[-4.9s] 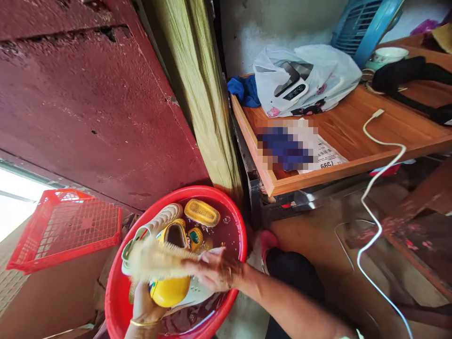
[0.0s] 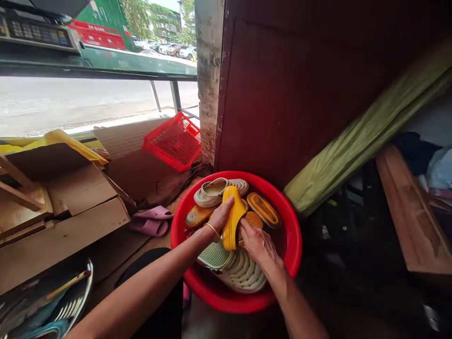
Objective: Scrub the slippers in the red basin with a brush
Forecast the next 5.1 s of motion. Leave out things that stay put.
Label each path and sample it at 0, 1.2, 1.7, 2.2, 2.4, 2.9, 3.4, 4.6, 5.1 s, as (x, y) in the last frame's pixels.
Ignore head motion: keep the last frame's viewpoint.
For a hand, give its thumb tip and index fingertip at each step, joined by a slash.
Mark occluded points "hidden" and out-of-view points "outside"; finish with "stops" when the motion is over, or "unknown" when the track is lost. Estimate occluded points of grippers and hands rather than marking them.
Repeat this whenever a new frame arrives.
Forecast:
scrub brush with blue grip: hidden (276, 223) (265, 229) (292, 211) (275, 207) (276, 216) (304, 203) (277, 217) (273, 217)
yellow clog slipper: (232, 217) hidden (240, 204) (237, 229) stops
white perforated clog: (232, 265) (232, 265) (232, 265) (232, 265) (232, 270) (231, 249) (263, 210) (228, 208) (228, 208)
right hand: (242, 232)/(235, 222) (280, 251)/(279, 234) (272, 254)/(272, 230) (286, 230)/(288, 222) (274, 227)/(276, 217) (275, 241)/(277, 225) (281, 228)/(291, 217) (270, 236)/(274, 225) (270, 237)/(275, 223)

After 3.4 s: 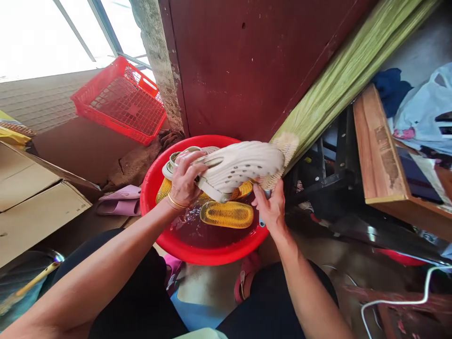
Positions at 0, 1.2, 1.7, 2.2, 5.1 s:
scrub brush with blue grip: (281, 158) (254, 177) (251, 178) (240, 182) (247, 174)
white perforated clog: (237, 169) (199, 173) stops
yellow slide with dark blue insole: hidden hidden (239, 217) (210, 201) hidden
right hand: (257, 186)/(267, 174) (248, 196)/(252, 186) (249, 197)/(254, 183) (249, 207)/(242, 192) (256, 198)/(249, 182)

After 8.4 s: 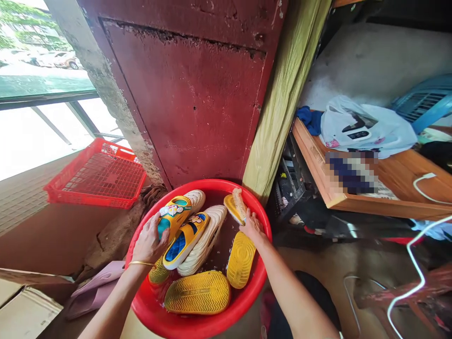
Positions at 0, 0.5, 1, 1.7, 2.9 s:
yellow slide with dark blue insole: (186, 240) (186, 240) (186, 240) (186, 240) (205, 229)
left hand: (167, 228)/(160, 216) (164, 237)/(156, 226) (164, 240)/(155, 227) (164, 239)/(156, 225) (203, 219)/(203, 216)

